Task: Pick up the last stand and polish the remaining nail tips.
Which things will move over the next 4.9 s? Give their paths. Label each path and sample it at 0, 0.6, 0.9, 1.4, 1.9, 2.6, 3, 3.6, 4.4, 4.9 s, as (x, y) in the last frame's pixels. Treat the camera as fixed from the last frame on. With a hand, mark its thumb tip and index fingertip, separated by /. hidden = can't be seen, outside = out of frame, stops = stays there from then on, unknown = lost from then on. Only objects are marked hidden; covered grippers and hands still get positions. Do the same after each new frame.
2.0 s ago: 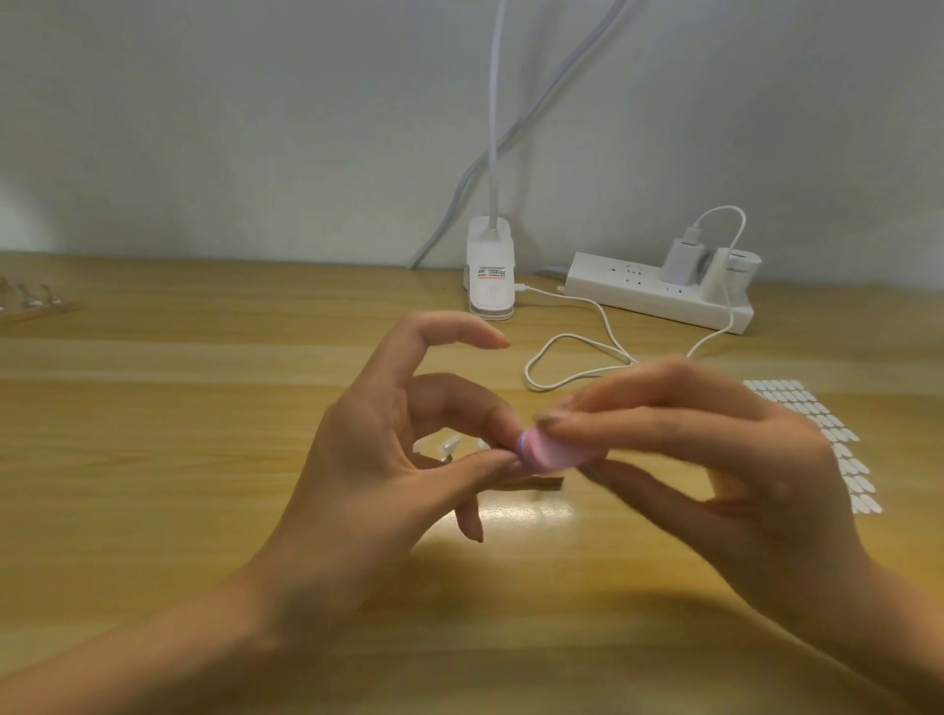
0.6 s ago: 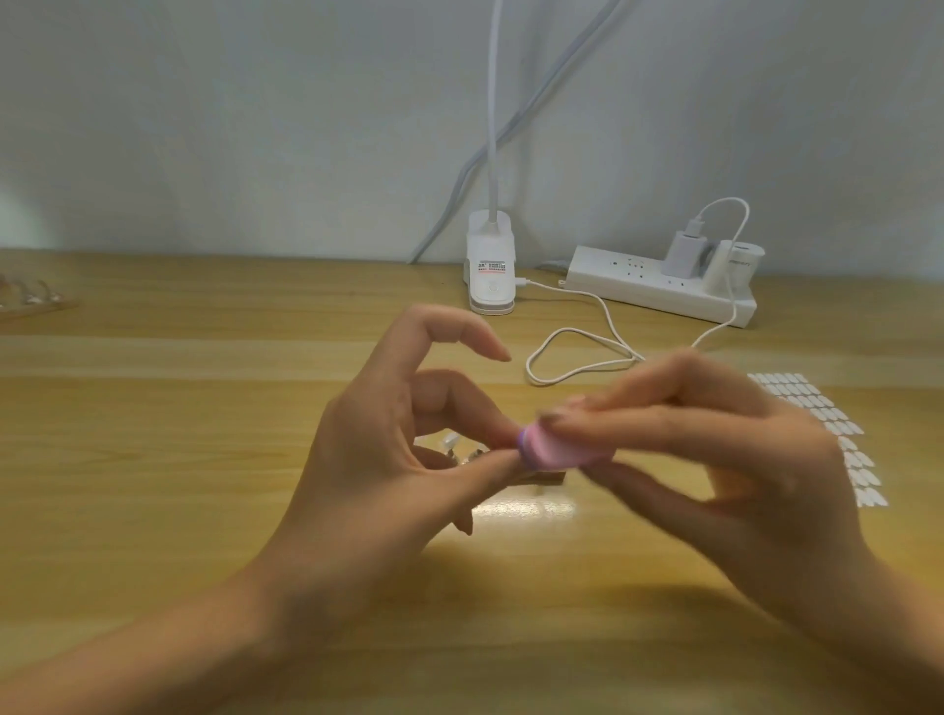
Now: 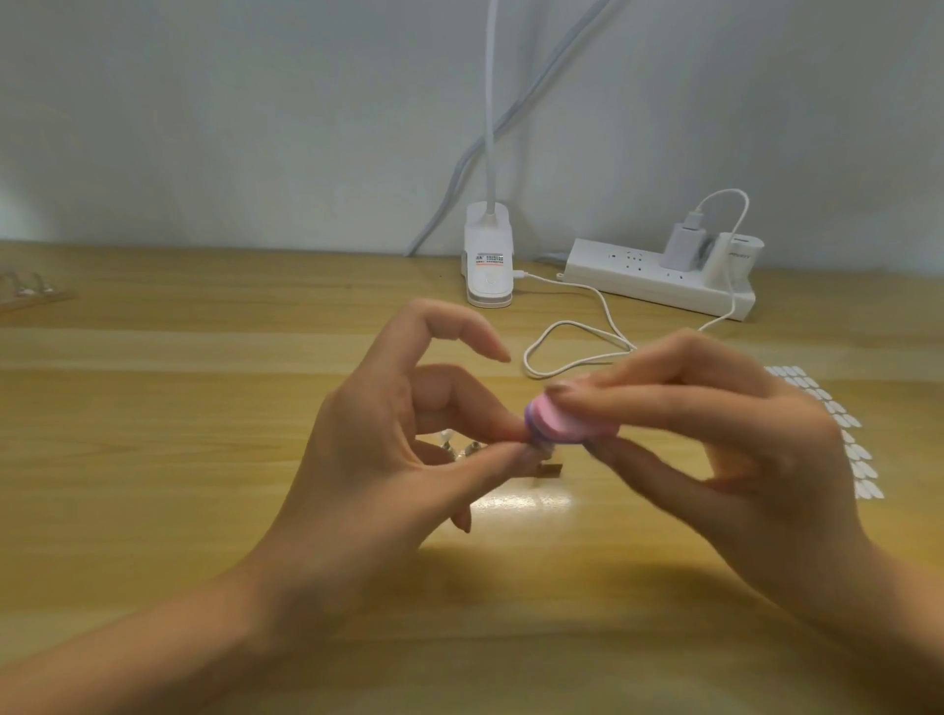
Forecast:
pink and purple nail buffer: (568, 417) (608, 366) (624, 353) (614, 366) (623, 352) (581, 412) (568, 439) (563, 429) (545, 462) (609, 371)
metal holder with nail tip: (543, 448) (523, 400) (525, 443) (528, 440) (510, 434) hidden hidden hidden hidden hidden
metal holder with nail tip: hidden (545, 443) (545, 443) (545, 443) (548, 438) (528, 451) hidden hidden hidden (528, 424)
left hand: (564, 450)/(516, 357) (539, 406)/(539, 317) (530, 456)/(565, 365) (531, 443)/(568, 371) (573, 452)/(576, 379) (543, 456)/(524, 334) (544, 457)/(513, 341) (535, 451)/(493, 368) (569, 456)/(491, 380) (540, 436)/(507, 357)
right hand: (579, 444)/(561, 397) (622, 381)/(611, 333) (632, 374)/(617, 336) (634, 383)/(612, 345) (636, 372)/(618, 334) (597, 422)/(582, 371) (582, 446)/(565, 403) (573, 441)/(553, 403) (582, 433)/(561, 386) (619, 387)/(612, 337)

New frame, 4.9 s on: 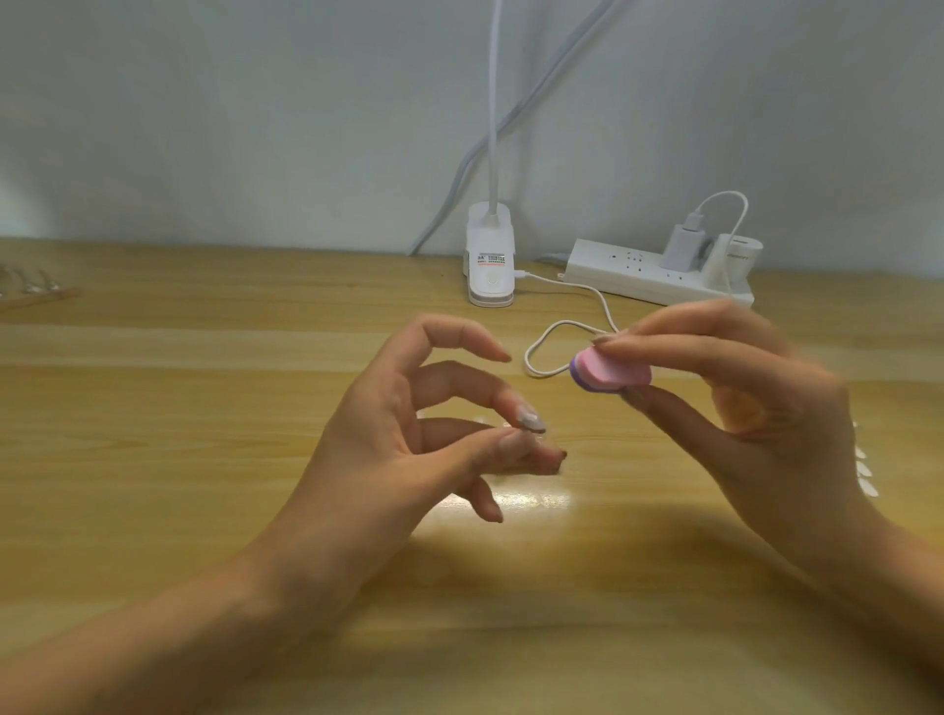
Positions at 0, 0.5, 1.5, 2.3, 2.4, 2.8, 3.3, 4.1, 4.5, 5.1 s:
pink and purple nail buffer: (609, 370) (553, 449) (535, 474) (542, 455) (552, 438) (547, 445) (541, 467) (565, 426) (570, 417) (573, 411)
metal holder with nail tip: (529, 422) hidden hidden hidden hidden hidden hidden hidden (549, 451) (546, 448)
left hand: (541, 433)/(510, 357) (568, 449)/(522, 345) (566, 465)/(526, 364) (574, 467)/(528, 381) (575, 468)/(528, 381) (571, 471)/(525, 385) (551, 437)/(517, 340) (559, 443)/(509, 357) (572, 451)/(515, 362) (569, 457)/(515, 363)
right hand: (618, 386)/(612, 337) (572, 446)/(552, 400) (574, 438)/(551, 401) (577, 446)/(552, 398) (576, 444)/(551, 396) (578, 435)/(552, 390) (571, 458)/(549, 413) (571, 444)/(556, 393) (571, 441)/(562, 387) (582, 437)/(569, 381)

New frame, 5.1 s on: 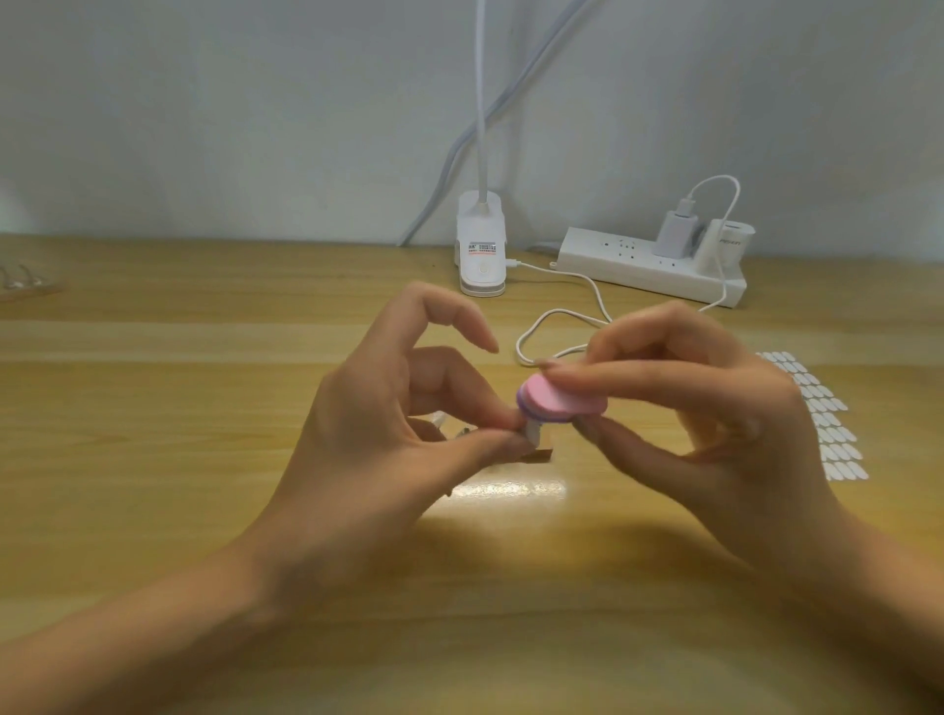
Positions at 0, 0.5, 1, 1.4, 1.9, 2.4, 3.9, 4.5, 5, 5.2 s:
pink and purple nail buffer: (561, 397) (635, 311) (618, 326) (617, 329) (616, 331) (605, 350) (584, 389) (577, 404) (561, 400) (554, 399)
wooden nail stand base: (531, 454) (531, 454) (531, 454) (531, 454) (531, 454) (531, 454) (531, 454) (481, 446) (452, 448) (456, 448)
metal holder with nail tip: hidden (499, 422) (499, 422) (499, 422) (496, 423) (490, 419) (489, 432) (474, 437) stops
metal holder with nail tip: (531, 432) (535, 361) (544, 424) (523, 435) stops
left hand: (556, 442)/(501, 348) (556, 375)/(543, 284) (551, 424)/(576, 358) (554, 440)/(566, 342) (526, 437)/(547, 341) (522, 441)/(543, 300) (514, 443)/(533, 324) (520, 447)/(532, 329) (439, 458)/(467, 345) (446, 456)/(468, 342)
right hand: (570, 423)/(556, 366) (649, 324)/(637, 292) (640, 339)/(617, 314) (643, 335)/(615, 310) (643, 339)/(617, 312) (613, 362)/(601, 325) (592, 402)/(571, 365) (574, 418)/(552, 383) (532, 464)/(520, 434) (539, 462)/(528, 434)

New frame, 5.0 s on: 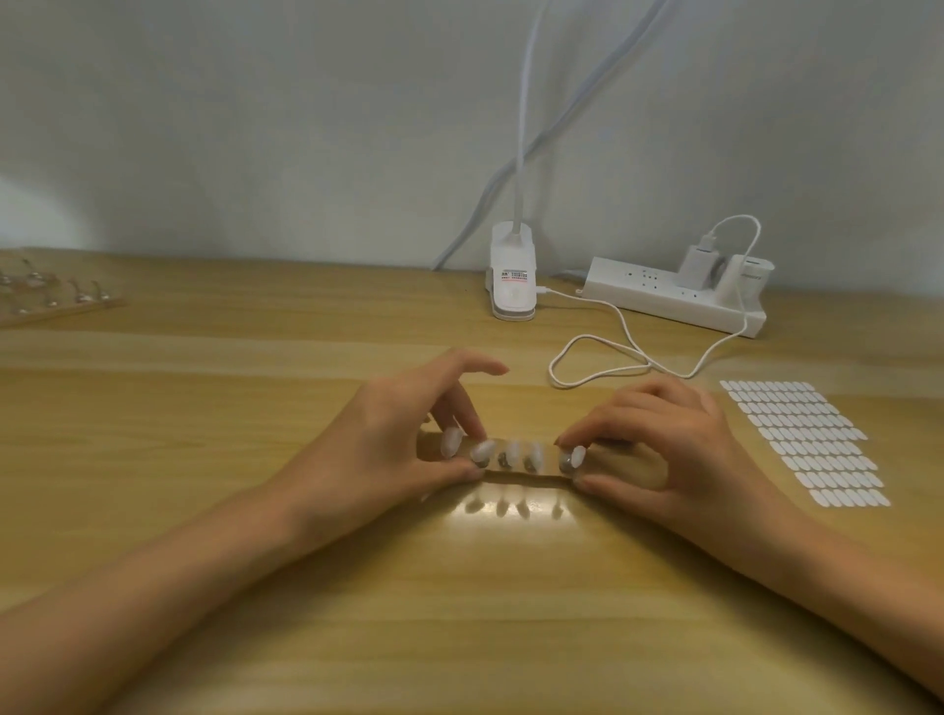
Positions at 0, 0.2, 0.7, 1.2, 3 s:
wooden nail stand base: (509, 463) (512, 463) (517, 466) (519, 464) outside
left hand: (483, 472)/(514, 368) (491, 471)/(516, 366) (511, 457)/(516, 371) (504, 457)/(508, 387) unknown
right hand: (574, 481)/(560, 453) (578, 479)/(567, 453) (583, 474)/(563, 452) (571, 473)/(568, 454) outside

